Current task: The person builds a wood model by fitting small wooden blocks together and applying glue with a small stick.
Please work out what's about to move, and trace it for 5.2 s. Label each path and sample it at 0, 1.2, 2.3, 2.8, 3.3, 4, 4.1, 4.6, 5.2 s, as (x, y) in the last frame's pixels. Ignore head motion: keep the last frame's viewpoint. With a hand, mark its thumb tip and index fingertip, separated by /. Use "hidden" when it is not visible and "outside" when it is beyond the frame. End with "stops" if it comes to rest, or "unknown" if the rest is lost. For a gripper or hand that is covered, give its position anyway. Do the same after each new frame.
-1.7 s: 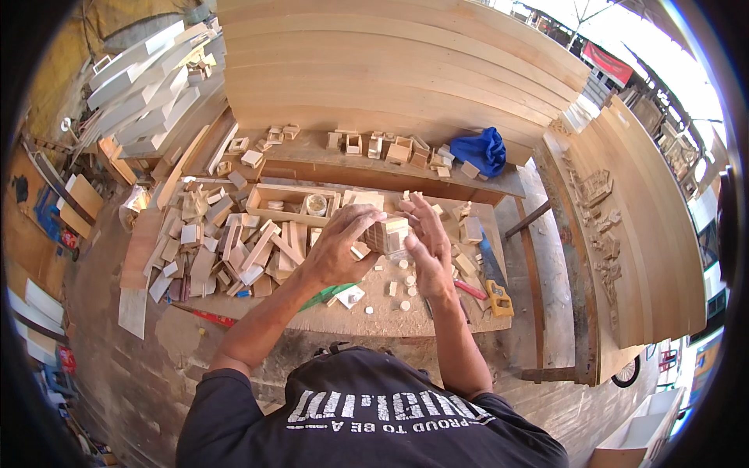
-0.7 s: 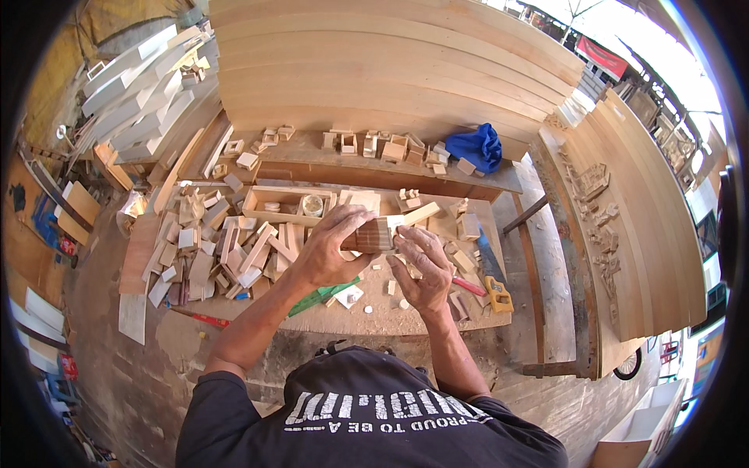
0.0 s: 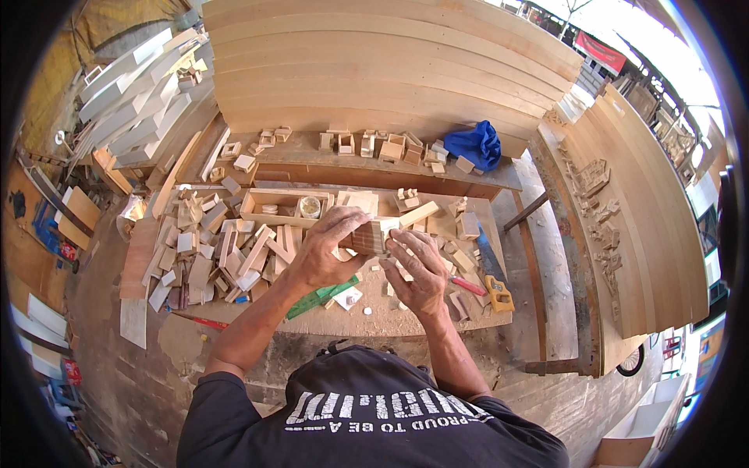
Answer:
small wooden block model: (369, 238) (373, 225) (364, 224) (381, 243) (340, 273) (277, 294) (283, 295) (319, 274) (350, 266)
thin small wooden stick: hidden hidden hidden hidden hidden hidden (352, 298) (329, 264) (362, 254)
left hand: (364, 255)/(369, 217) (361, 238)/(366, 209) (355, 241)/(355, 209) (375, 260)/(374, 226) (338, 290)/(330, 261) (281, 309)/(272, 285) (285, 309)/(276, 285) (315, 290)/(311, 259) (339, 280)/(342, 247)
right hand: (383, 265)/(390, 243) (383, 243)/(391, 238) (378, 253)/(396, 216) (386, 254)/(403, 228) (387, 276)/(386, 271) (355, 307)/(354, 295) (355, 308)/(353, 297) (340, 283)/(341, 262) (363, 277)/(367, 256)

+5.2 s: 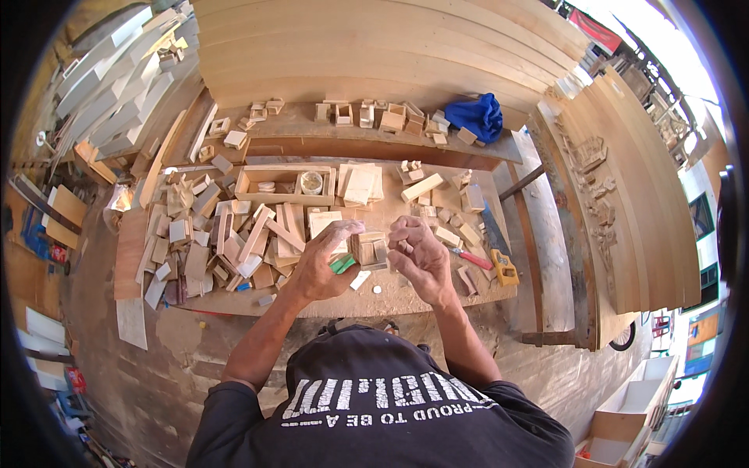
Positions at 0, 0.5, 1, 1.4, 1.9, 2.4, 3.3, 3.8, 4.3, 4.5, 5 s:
small wooden block model: (370, 249) (376, 242) (384, 241) (386, 240) (387, 243) (390, 247) (389, 250) (391, 251) (411, 227) (402, 229) (408, 248)
left hand: (357, 264)/(361, 230) (363, 258)/(369, 222) (367, 256)/(375, 219) (371, 257)/(380, 219) (370, 260)/(379, 223) (374, 263)/(383, 226) (377, 266)/(383, 227) (380, 271)/(388, 229) (404, 265)/(383, 213) (409, 250)/(396, 222) (405, 277)/(404, 244)
right hand: (386, 261)/(390, 239) (388, 250)/(389, 231) (401, 254)/(399, 231) (404, 252)/(400, 234) (402, 252)/(399, 221) (400, 256)/(393, 229) (414, 264)/(414, 236) (409, 276)/(416, 218) (402, 252)/(430, 214) (394, 256)/(426, 218) (422, 281)/(421, 248)

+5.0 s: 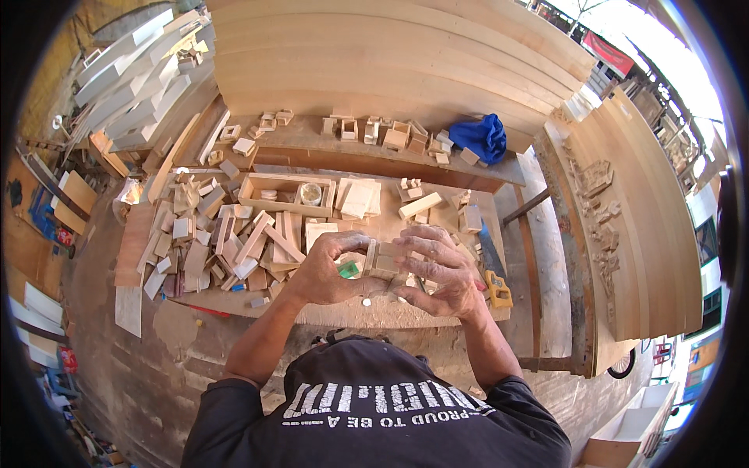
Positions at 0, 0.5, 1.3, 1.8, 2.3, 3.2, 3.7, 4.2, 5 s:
small wooden block model: (385, 260) (380, 265) (380, 268) (385, 270) (384, 269) (389, 276) (386, 265) (394, 264) (395, 262)
left hand: (381, 288)/(383, 256) (379, 293)/(382, 260) (378, 294)/(382, 258) (381, 299)/(382, 260) (380, 294)/(380, 258) (376, 291)/(380, 255) (383, 279)/(378, 248) (393, 285)/(388, 246) (376, 256)/(381, 248)
right hand: (397, 293)/(395, 260) (389, 294)/(380, 269) (391, 303)/(391, 263) (390, 308)/(389, 267) (394, 300)/(398, 262) (384, 300)/(386, 257) (399, 294)/(416, 233) (406, 286)/(410, 239) (403, 281)/(402, 239)

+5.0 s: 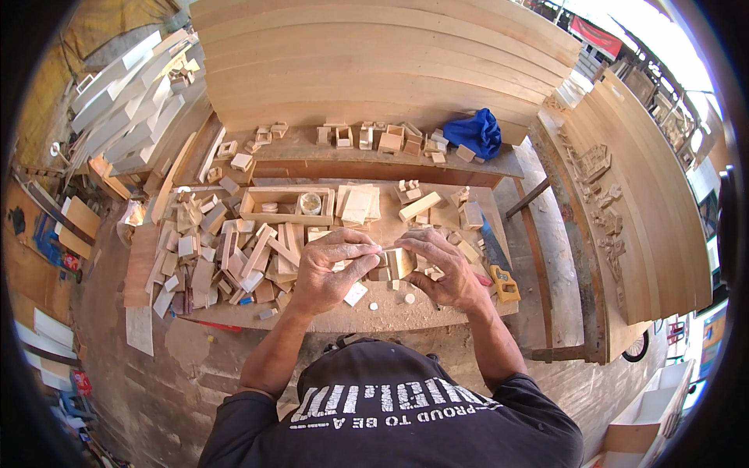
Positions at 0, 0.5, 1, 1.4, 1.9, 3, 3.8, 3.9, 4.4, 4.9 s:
small wooden block model: (393, 264) (393, 263) (392, 264) (386, 267) (390, 265) (389, 265) (345, 266) (335, 249) (348, 212) (384, 213)
left hand: (374, 260)/(379, 251) (374, 258)/(379, 250) (377, 269)/(377, 245) (385, 289)/(380, 238) (383, 288)/(383, 270) (381, 284)/(357, 236) (328, 268)/(346, 265) (323, 255)/(337, 250) (346, 218)/(351, 213) (389, 219)/(385, 213)
right hand: (404, 283)/(399, 241) (401, 281)/(401, 240) (401, 283)/(402, 242) (400, 286)/(400, 245) (401, 286)/(405, 243) (401, 284)/(401, 247) (387, 258)/(377, 221) (404, 257)/(404, 226) (412, 306)/(412, 294) (442, 228)/(437, 221)

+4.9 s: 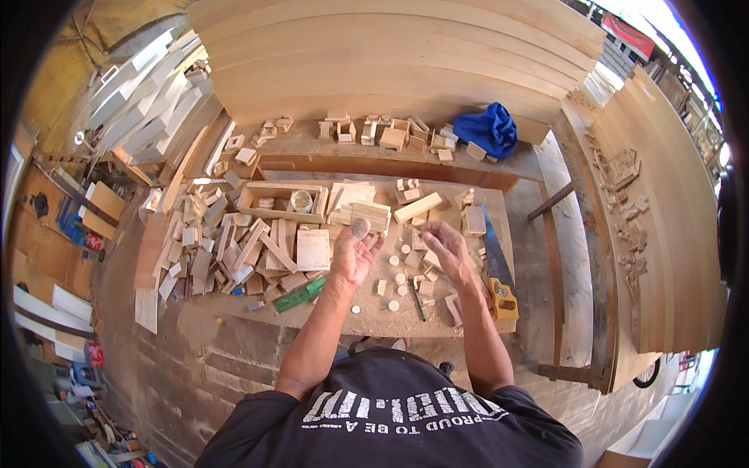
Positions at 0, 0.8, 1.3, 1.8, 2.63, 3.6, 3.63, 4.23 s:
small wooden block model: (362, 218) (372, 212) (353, 205) (360, 213) (343, 215) (332, 222) (331, 223) (343, 217)
left hand: (364, 225)/(364, 217) (382, 227)/(367, 202) (355, 222)/(341, 185) (353, 228)/(347, 190) (347, 231)/(336, 207) (334, 248)/(311, 200) (334, 248)/(312, 200) (345, 242)/(321, 188)
right hand: (422, 238)/(421, 229) (392, 231)/(395, 206) (406, 203)/(393, 201) (377, 219)/(386, 200) (357, 233)/(374, 206) (345, 251)/(365, 205) (345, 252)/(365, 206) (372, 215)/(371, 201)

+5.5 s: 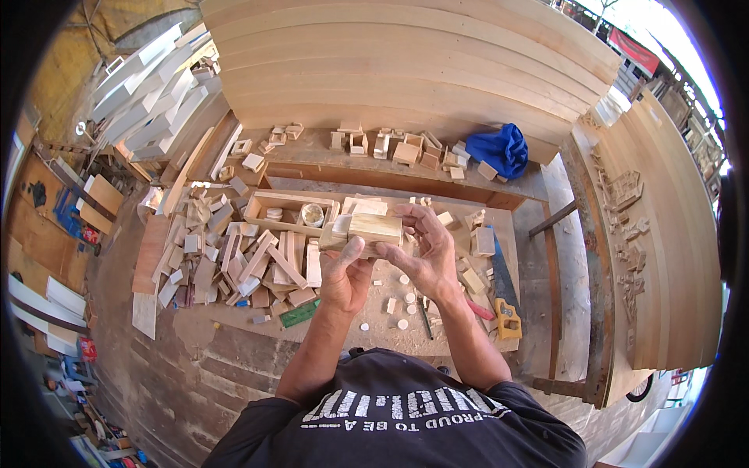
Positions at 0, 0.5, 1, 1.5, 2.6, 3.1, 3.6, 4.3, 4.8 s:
small wooden block model: (364, 230) (351, 233) (357, 236) (364, 242) (371, 242) (373, 246) (373, 247) (368, 248) (390, 241)
left hand: (355, 240)/(352, 213) (339, 239)/(343, 214) (340, 237)/(353, 215) (348, 244)/(356, 219) (352, 246)/(362, 221) (339, 238)/(367, 224) (341, 239)/(368, 228) (348, 239)/(374, 232) (366, 255)/(369, 255)
right hand: (378, 250)/(395, 210) (371, 252)/(392, 202) (395, 245)/(398, 206) (397, 255)/(391, 206) (408, 250)/(388, 216) (396, 271)/(394, 236) (390, 260)/(385, 238) (381, 263)/(383, 221) (381, 253)/(390, 224)

